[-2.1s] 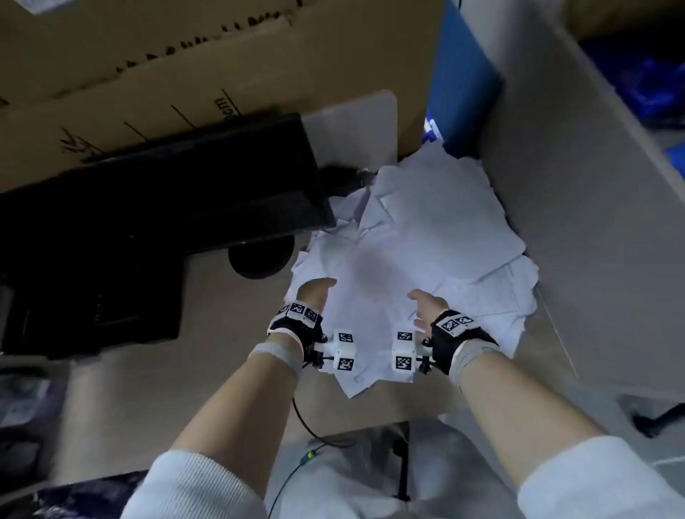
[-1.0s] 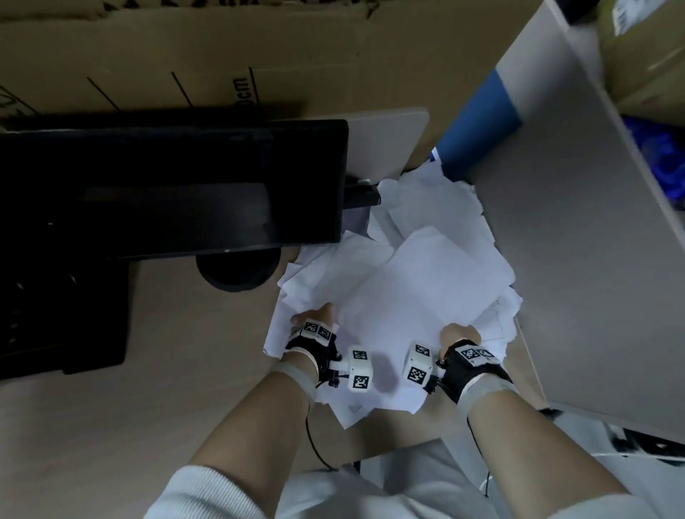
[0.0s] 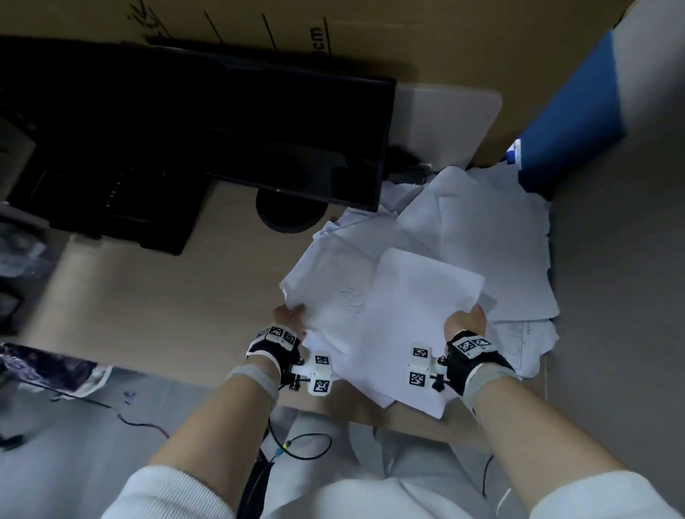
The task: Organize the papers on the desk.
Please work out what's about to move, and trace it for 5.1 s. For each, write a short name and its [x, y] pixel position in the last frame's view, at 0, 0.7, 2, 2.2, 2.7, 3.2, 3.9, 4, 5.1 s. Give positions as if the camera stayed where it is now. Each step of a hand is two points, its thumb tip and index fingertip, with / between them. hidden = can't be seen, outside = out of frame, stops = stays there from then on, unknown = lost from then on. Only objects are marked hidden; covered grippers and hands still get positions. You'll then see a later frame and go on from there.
stack of white papers: [401, 326] [351, 330] [345, 293] [333, 293] [361, 310] [345, 312] [369, 328] [364, 326] [370, 324]
left hand: [307, 311]/[305, 318] [330, 300]/[324, 296] [315, 286]/[294, 279] [308, 292]/[297, 285] [329, 293]/[322, 283] [326, 295]/[316, 291] [339, 291]/[325, 275] [341, 294]/[323, 275] [351, 298]/[339, 290]
right hand: [462, 315]/[467, 312] [378, 313]/[384, 309] [362, 289]/[388, 277] [348, 291]/[358, 297] [384, 315]/[421, 313] [369, 304]/[401, 291] [398, 325]/[439, 330] [385, 320]/[428, 328] [398, 324]/[430, 324]

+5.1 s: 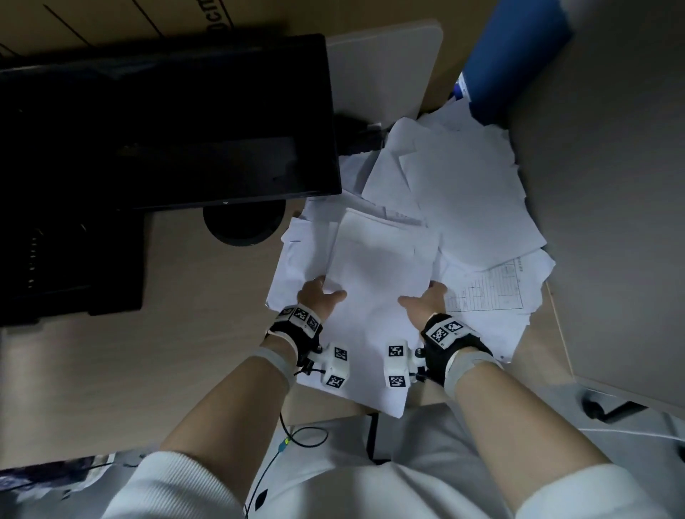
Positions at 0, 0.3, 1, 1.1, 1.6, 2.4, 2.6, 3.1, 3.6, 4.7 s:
stack of white papers: [371, 310] [332, 337] [294, 313] [290, 312] [295, 293] [282, 309] [263, 314] [265, 316] [289, 345] [268, 389]
left hand: [344, 291]/[327, 286] [298, 299]/[271, 295] [267, 330]/[272, 342] [269, 341]/[272, 350] [276, 319]/[278, 326] [235, 316]/[240, 325] [216, 319]/[219, 328] [240, 323]/[243, 331] [285, 381]/[285, 395] [256, 425]/[259, 429]
right hand: [399, 301]/[430, 288] [367, 317]/[369, 304] [309, 283]/[317, 259] [307, 282]/[317, 253] [319, 259]/[332, 223] [319, 278]/[336, 249] [307, 286]/[327, 254] [292, 305]/[303, 295] [321, 318]/[316, 311] [311, 348]/[309, 330]

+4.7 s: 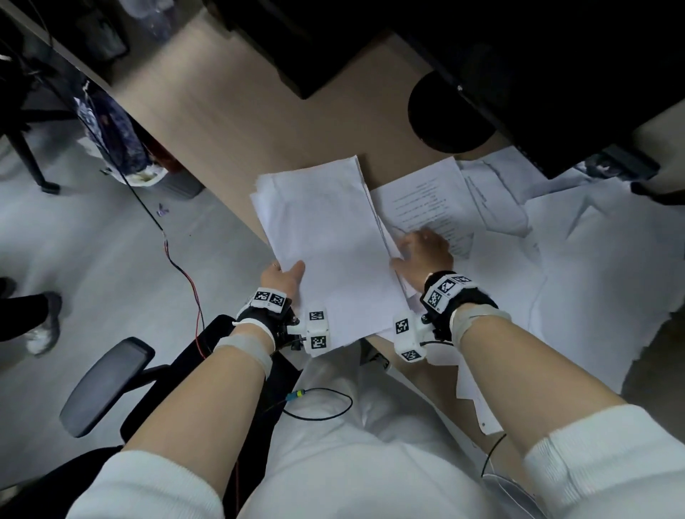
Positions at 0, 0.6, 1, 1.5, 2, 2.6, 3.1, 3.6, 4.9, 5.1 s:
stack of white papers: [332, 251] [358, 201] [355, 192] [361, 197] [403, 139] [426, 174] [415, 118] [471, 166] [607, 294] [580, 294]
left hand: [299, 265]/[293, 269] [313, 207]/[315, 208] [327, 203]/[327, 209] [325, 221]/[324, 214] [355, 179]/[345, 177] [380, 157]/[367, 137] [366, 98]/[367, 77] [461, 155]/[439, 154] [599, 274]/[573, 252] [583, 266]/[554, 255]
right hand: [393, 261]/[403, 248] [428, 215]/[422, 224] [401, 209]/[393, 211] [383, 213]/[397, 217] [434, 199]/[430, 195] [468, 189]/[473, 176] [452, 137]/[458, 134] [492, 193]/[501, 186] [636, 312]/[630, 329] [618, 293]/[606, 312]

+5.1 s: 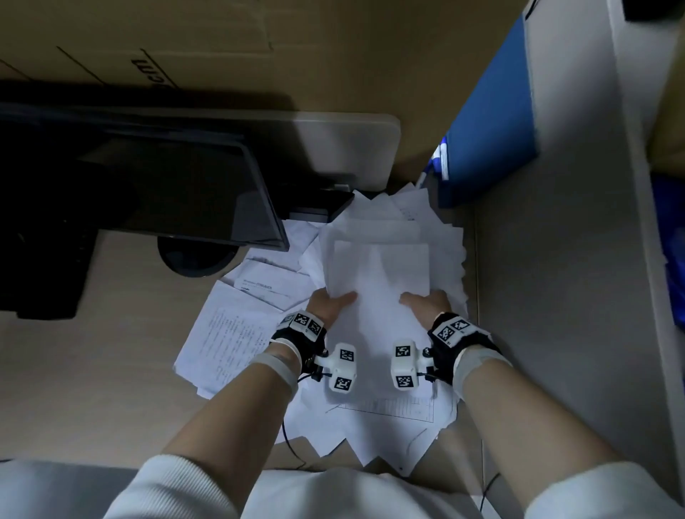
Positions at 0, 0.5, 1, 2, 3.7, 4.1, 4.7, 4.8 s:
stack of white papers: [380, 310] [369, 292] [376, 294] [294, 367] [367, 330] [373, 344] [371, 358] [370, 360]
left hand: [358, 295]/[344, 293] [345, 291]/[332, 296] [345, 289]/[338, 289] [279, 352]/[268, 357] [313, 355]/[316, 370] [312, 333]/[290, 314] [315, 362]/[315, 370] [305, 354]/[310, 365]
right hand: [396, 296]/[418, 299] [407, 276]/[405, 269] [392, 272]/[421, 260] [306, 357]/[332, 348] unknown

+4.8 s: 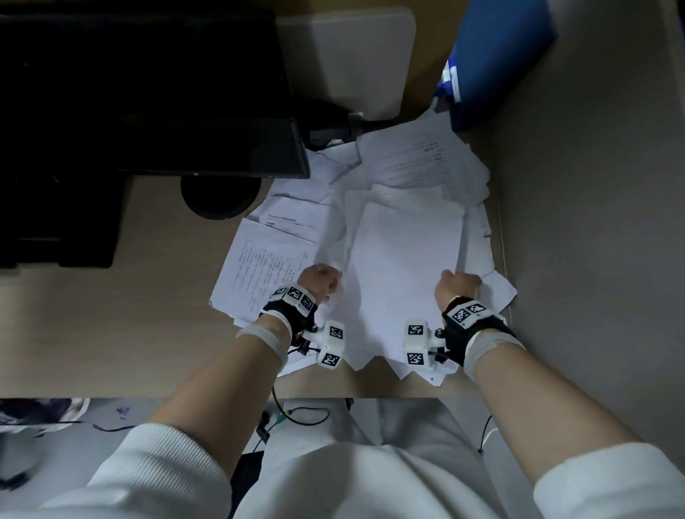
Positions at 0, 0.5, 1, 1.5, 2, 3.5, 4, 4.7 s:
stack of white papers: [398, 276] [376, 273] [315, 273] [259, 290] [223, 291] [402, 245] [414, 273] [391, 254]
left hand: [334, 276]/[340, 284] [321, 263]/[317, 278] [297, 269]/[287, 272] [230, 293]/[229, 302] [193, 289]/[178, 289] [354, 241]/[351, 235] [384, 255]/[363, 229] [352, 243]/[338, 239]
right hand: [451, 272]/[450, 283] [426, 267]/[423, 280] [356, 271]/[352, 265] [278, 267]/[301, 245] [244, 290]/[277, 266] [424, 264]/[432, 267] [415, 285]/[435, 315] [416, 275]/[435, 267]

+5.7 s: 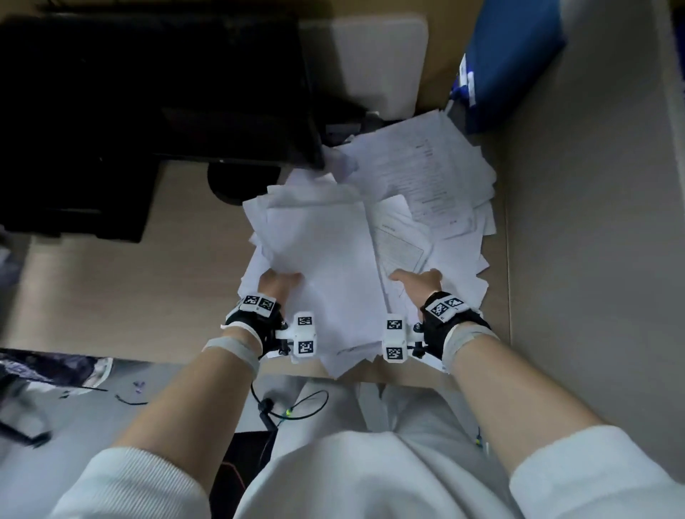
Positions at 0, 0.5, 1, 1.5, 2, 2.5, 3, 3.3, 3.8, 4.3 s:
stack of white papers: [326, 276] [319, 264] [305, 259] [343, 251] [386, 260] [351, 263] [373, 241] [380, 195] [357, 200] [351, 205]
left hand: [304, 282]/[298, 281] [286, 265]/[277, 255] [280, 245]/[271, 238] [282, 237]/[278, 237] [304, 261]/[309, 263] [325, 255]/[310, 250] [343, 240]/[338, 240] [348, 195]/[339, 188] [327, 193]/[303, 170] [308, 187]/[302, 172]
right hand: [390, 272]/[426, 276] [383, 247]/[376, 244] [314, 238]/[346, 239] [377, 239]/[386, 247] [421, 269]/[433, 280] [370, 255]/[411, 259] [396, 262]/[414, 262] [415, 207]/[430, 201] [406, 196]/[408, 180] [387, 180]/[403, 182]

